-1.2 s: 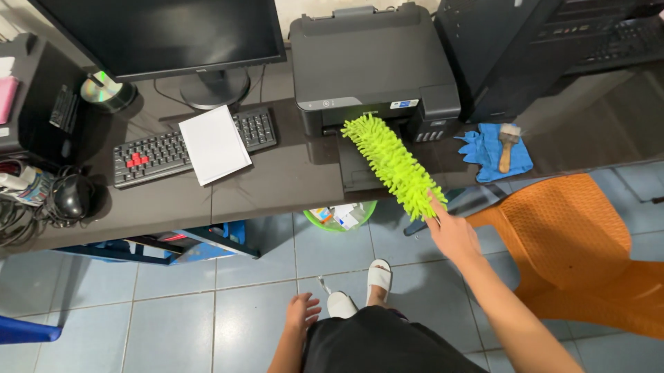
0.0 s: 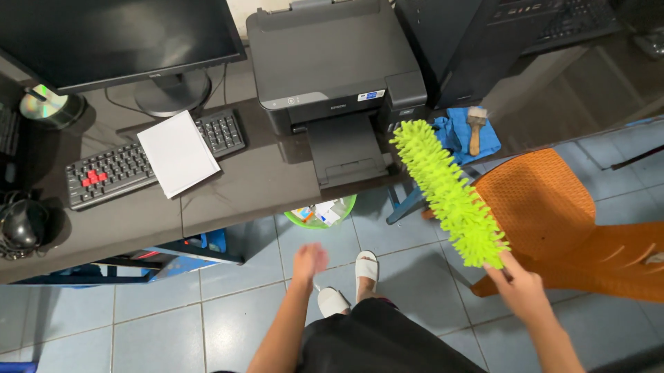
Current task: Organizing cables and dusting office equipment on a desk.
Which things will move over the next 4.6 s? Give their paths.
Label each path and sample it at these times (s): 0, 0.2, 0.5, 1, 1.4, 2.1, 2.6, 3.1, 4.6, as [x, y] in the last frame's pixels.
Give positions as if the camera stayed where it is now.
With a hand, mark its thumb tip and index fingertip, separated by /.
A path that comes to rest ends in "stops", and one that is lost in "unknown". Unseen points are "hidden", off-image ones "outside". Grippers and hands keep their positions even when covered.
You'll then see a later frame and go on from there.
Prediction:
green microfiber duster: [452, 197] [425, 204] [432, 204] [428, 195] [415, 198] [421, 200] [443, 191] [435, 180] [420, 158]
left hand: [314, 244]/[318, 246] [311, 195]/[317, 203] [321, 184]/[323, 196] [323, 194]/[323, 189] [323, 196]/[322, 190] [320, 196]/[320, 190] [321, 195]/[321, 191] [321, 195]/[321, 190] [320, 186]/[324, 196]
right hand: [488, 269]/[496, 247] [466, 272]/[472, 252] [465, 273]/[473, 252] [468, 263]/[478, 238] [472, 244]/[468, 219] [484, 227]/[480, 207] [510, 217]/[506, 199] [500, 206]/[495, 182] [478, 200]/[476, 190]

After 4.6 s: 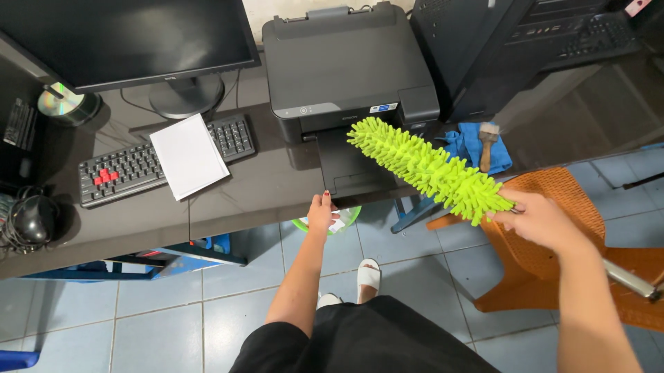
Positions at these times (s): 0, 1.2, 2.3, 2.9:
green microfiber duster: [432, 171] [397, 169] [476, 184] [475, 187]
black printer output tray: [353, 164] [353, 167] [361, 150] [353, 140]
left hand: [327, 191]/[331, 202] [331, 191]/[335, 203] [340, 181]/[342, 186] [328, 148]/[326, 152]
right hand: [490, 219]/[488, 208] [428, 224]/[430, 194] [513, 232]/[514, 218] [519, 232]/[518, 221]

